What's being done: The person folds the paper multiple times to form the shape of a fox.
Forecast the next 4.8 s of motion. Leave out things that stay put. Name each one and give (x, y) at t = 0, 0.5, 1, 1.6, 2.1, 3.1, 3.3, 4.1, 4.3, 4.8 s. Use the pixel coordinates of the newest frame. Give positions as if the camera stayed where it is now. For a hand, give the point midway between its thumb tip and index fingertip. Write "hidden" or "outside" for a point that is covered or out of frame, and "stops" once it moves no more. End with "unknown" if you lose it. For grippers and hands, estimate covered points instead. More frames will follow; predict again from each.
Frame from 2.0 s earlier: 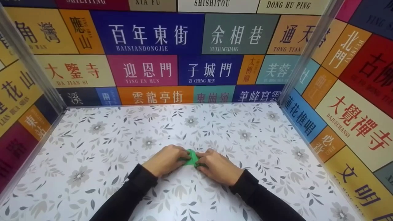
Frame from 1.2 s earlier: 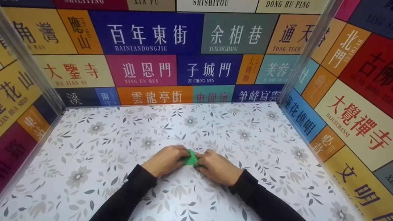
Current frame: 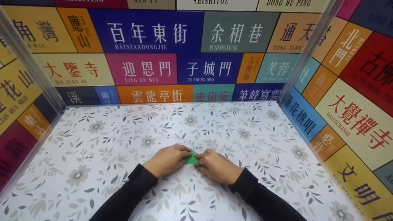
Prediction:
right hand: (200, 164) (200, 166) (205, 157) (200, 147) (197, 147) (200, 148) (200, 148) (205, 151) (206, 151) (209, 153)

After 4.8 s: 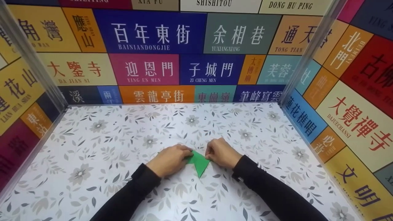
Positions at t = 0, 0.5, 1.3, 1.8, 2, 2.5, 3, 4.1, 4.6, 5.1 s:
green origami paper: (198, 161) (198, 162) (198, 162) (198, 162) (198, 162) (196, 162) (195, 162) (194, 162) (189, 158) (187, 158)
left hand: (194, 154) (194, 155) (194, 154) (195, 154) (194, 154) (194, 155) (194, 155) (194, 155) (183, 151) (173, 151)
right hand: (211, 153) (214, 155) (214, 155) (209, 151) (206, 150) (202, 150) (201, 153) stops

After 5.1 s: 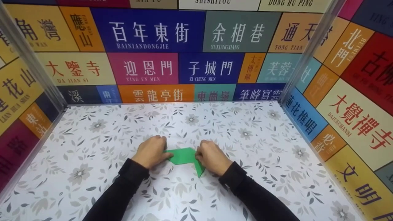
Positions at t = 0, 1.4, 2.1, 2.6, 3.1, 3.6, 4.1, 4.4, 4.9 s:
left hand: (173, 150) (173, 152) (177, 148) (177, 144) (177, 145) (182, 149) (188, 155) (190, 157) (191, 157)

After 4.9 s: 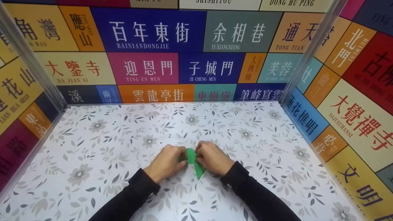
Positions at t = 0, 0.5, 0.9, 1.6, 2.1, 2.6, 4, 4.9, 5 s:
left hand: (191, 158) (191, 160) (194, 162) (196, 164) (195, 167) (195, 167) (196, 170) (196, 166) (196, 166)

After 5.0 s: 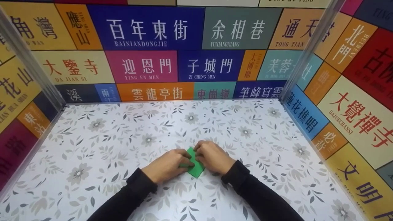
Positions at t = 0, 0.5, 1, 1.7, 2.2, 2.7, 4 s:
left hand: (195, 165) (195, 165) (196, 165) (196, 164) (196, 164) (196, 165) (192, 144)

